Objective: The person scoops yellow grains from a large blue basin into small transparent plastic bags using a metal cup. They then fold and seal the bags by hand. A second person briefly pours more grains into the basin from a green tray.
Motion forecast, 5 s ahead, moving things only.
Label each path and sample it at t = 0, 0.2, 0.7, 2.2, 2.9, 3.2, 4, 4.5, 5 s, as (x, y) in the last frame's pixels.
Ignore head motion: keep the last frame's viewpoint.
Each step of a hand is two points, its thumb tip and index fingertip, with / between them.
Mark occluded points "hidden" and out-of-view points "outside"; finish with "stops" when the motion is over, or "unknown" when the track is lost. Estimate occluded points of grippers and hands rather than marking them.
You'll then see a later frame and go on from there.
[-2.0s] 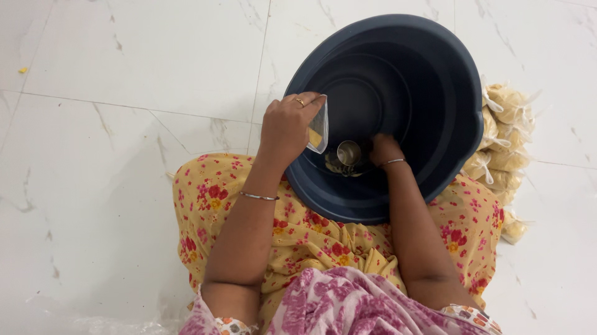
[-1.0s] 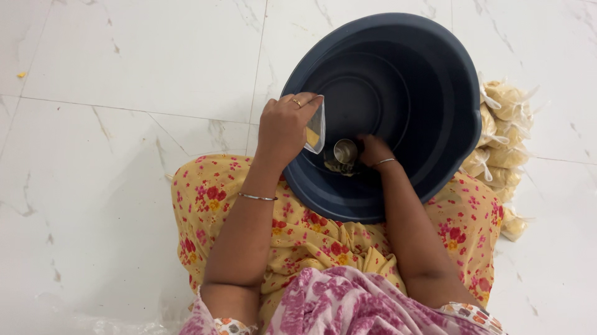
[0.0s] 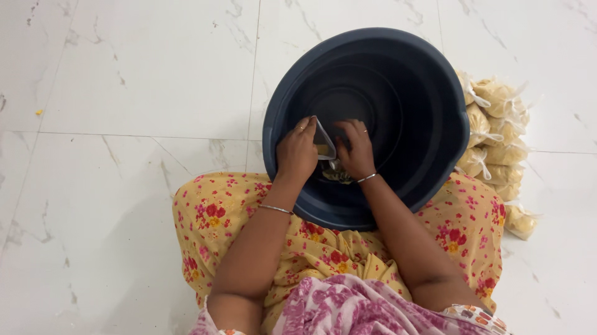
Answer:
small transparent plastic bag: (323, 142) (319, 139) (326, 126) (335, 136) (326, 134) (325, 132) (336, 134) stops
left hand: (308, 141)/(312, 117) (306, 137)/(310, 115) (309, 130)/(316, 111) (332, 142)/(326, 139) (308, 133)/(313, 121) (309, 138)/(309, 120) (336, 136)/(336, 116) (339, 131)/(331, 113) (313, 116)/(322, 126)
right hand: (341, 142)/(333, 127) (336, 152)/(320, 143) (345, 140)/(336, 121) (357, 129)/(353, 117) (346, 135)/(341, 134) (349, 131)/(347, 125) (349, 134)/(344, 116) (322, 142)/(321, 128) (318, 149)/(310, 144)

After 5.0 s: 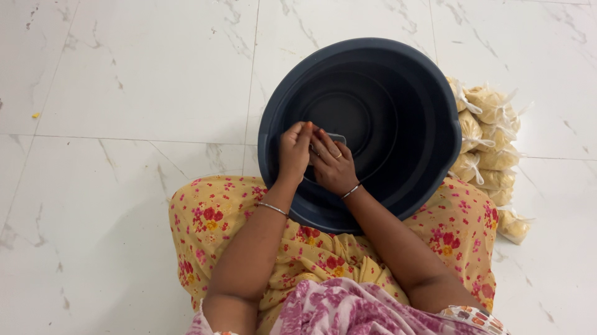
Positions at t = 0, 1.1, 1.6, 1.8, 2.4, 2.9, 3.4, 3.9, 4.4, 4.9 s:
large dark blue basin: (359, 136) (359, 136) (359, 136) (359, 136) (359, 136) (359, 136) (359, 136) (359, 136) (359, 136) (349, 127)
small transparent plastic bag: (334, 140) (333, 140) (332, 142) (334, 142) (325, 140) (329, 145) (316, 138) (321, 144) (326, 149) (308, 148)
left hand: (311, 122)/(319, 132) (338, 147)/(324, 122) (351, 160)/(317, 106) (348, 158)/(321, 107) (339, 148)/(313, 101) (323, 146)/(324, 141) (300, 140)/(301, 121) (305, 138)/(311, 129) (308, 135)/(314, 112) (272, 135)/(261, 89)
right hand: (316, 154)/(307, 149) (316, 159)/(310, 154) (306, 165)/(308, 143) (307, 161)/(309, 142) (319, 152)/(325, 130) (364, 128)/(375, 115) (319, 156)/(322, 155) (333, 145)/(339, 148) (377, 127)/(376, 121) (368, 134)/(367, 124)

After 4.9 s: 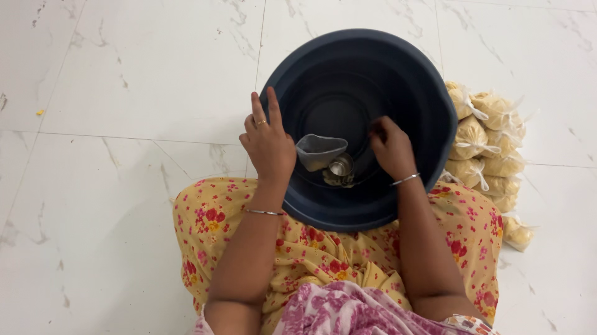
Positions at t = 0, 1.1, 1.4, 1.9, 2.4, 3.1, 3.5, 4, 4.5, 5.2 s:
large dark blue basin: (355, 130) (331, 106) (336, 125) (344, 127) stops
small transparent plastic bag: (319, 152) (319, 152) (319, 152) (329, 158) (323, 157) (335, 158) (336, 164) (339, 149) (340, 156) (339, 165)
left hand: (278, 136)/(269, 90) (353, 190)/(350, 181) (342, 211)/(345, 202) (323, 167)/(323, 140) (314, 175)/(318, 168) (323, 183)/(331, 173) (327, 163)/(333, 162) (334, 143)/(333, 143) (343, 157)/(338, 144) (344, 159)/(340, 152)
right hand: (374, 137)/(373, 127) (375, 124)/(379, 136) (371, 152)/(374, 134) (346, 178)/(338, 154) (346, 180)/(337, 158) (345, 172)/(338, 137) (348, 164)/(346, 160) (350, 148)/(353, 140) (354, 148)/(356, 144) (346, 158)/(348, 150)

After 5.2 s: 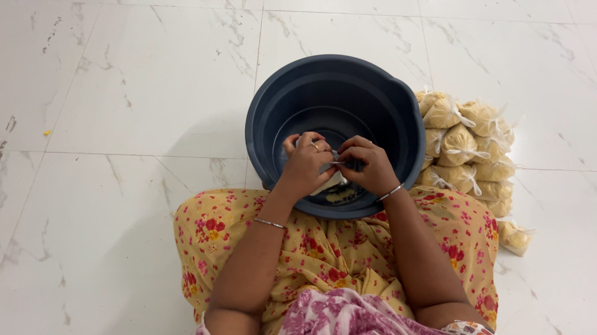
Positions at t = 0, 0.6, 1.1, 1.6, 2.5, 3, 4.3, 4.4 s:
small transparent plastic bag: (329, 174) (324, 174) (325, 163) (330, 157) (327, 158) (326, 160) (319, 149) (319, 150)
left hand: (337, 169)/(333, 162) (336, 169)/(331, 166) (331, 166)/(336, 165) (324, 157)/(328, 160) (327, 171)/(324, 164) (314, 151)/(307, 155) (299, 156)/(309, 143) (299, 155)/(310, 141)
right hand: (339, 168)/(340, 160) (354, 155)/(353, 147) (339, 173)/(330, 147) (340, 166)/(343, 159) (340, 167)/(344, 163) (335, 171)/(343, 168) (341, 155)/(329, 136) (341, 156)/(329, 136)

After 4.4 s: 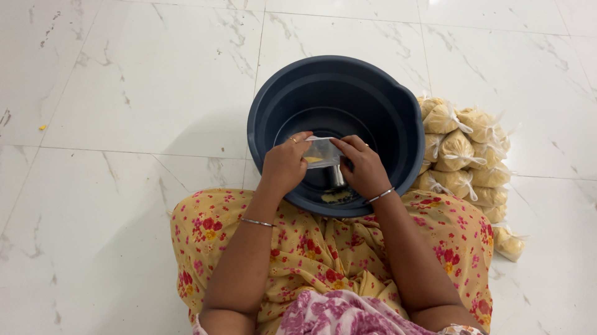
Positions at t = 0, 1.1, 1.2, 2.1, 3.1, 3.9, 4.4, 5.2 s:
small transparent plastic bag: (321, 153) (319, 159) (319, 159) (319, 157) (321, 155) (253, 114) (260, 122) (270, 121)
left hand: (300, 157)/(311, 144) (299, 163)/(315, 146) (298, 162)/(316, 146) (299, 163)/(313, 143) (299, 164)/(311, 141) (241, 131)/(232, 99) (252, 134)/(241, 108) (258, 135)/(251, 105)
right hand: (342, 159)/(331, 139) (344, 165)/(323, 143) (343, 164)/(323, 143) (339, 161)/(331, 156) (341, 162)/(333, 149) (374, 139)/(366, 135) (385, 139)/(379, 135) (379, 157)/(381, 154)

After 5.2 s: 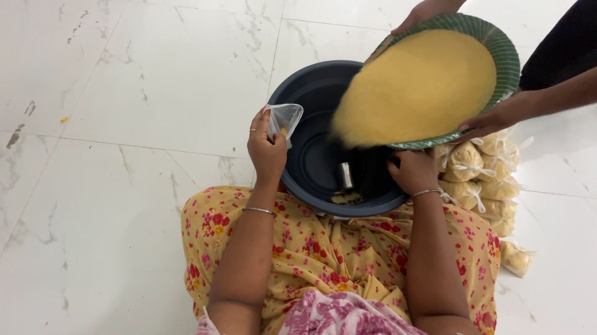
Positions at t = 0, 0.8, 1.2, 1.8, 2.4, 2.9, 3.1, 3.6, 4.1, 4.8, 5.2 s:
large dark blue basin: (347, 140) (347, 140) (347, 140) (347, 140) (354, 151) stops
small transparent plastic bag: (285, 122) (286, 122) (291, 120) (295, 123) (298, 130) (309, 134) (308, 135) (313, 137) (313, 136) (326, 144) (324, 144)
small steel cup: (344, 176) (344, 176) (344, 176) (344, 176) (344, 176) (328, 181) (324, 183) (322, 176) (320, 169) (346, 128) (336, 131)
left hand: (273, 135)/(267, 106) (274, 133)/(269, 104) (278, 134)/(274, 107) (284, 138)/(279, 111) (286, 145)/(282, 120) (297, 147)/(294, 123) (294, 147)/(294, 126) (297, 148)/(298, 127) (299, 148)/(299, 125) (320, 157)/(321, 129) (322, 161)/(320, 127)
right hand: (389, 162)/(392, 160) (388, 164)/(390, 161) (375, 175)/(379, 168) (351, 224)/(327, 201) (342, 175)/(357, 172) (336, 198)/(332, 180) (333, 200)/(327, 180) (354, 182)/(358, 173) (335, 183)/(316, 161) (351, 150)/(343, 119) (346, 139)/(326, 123)

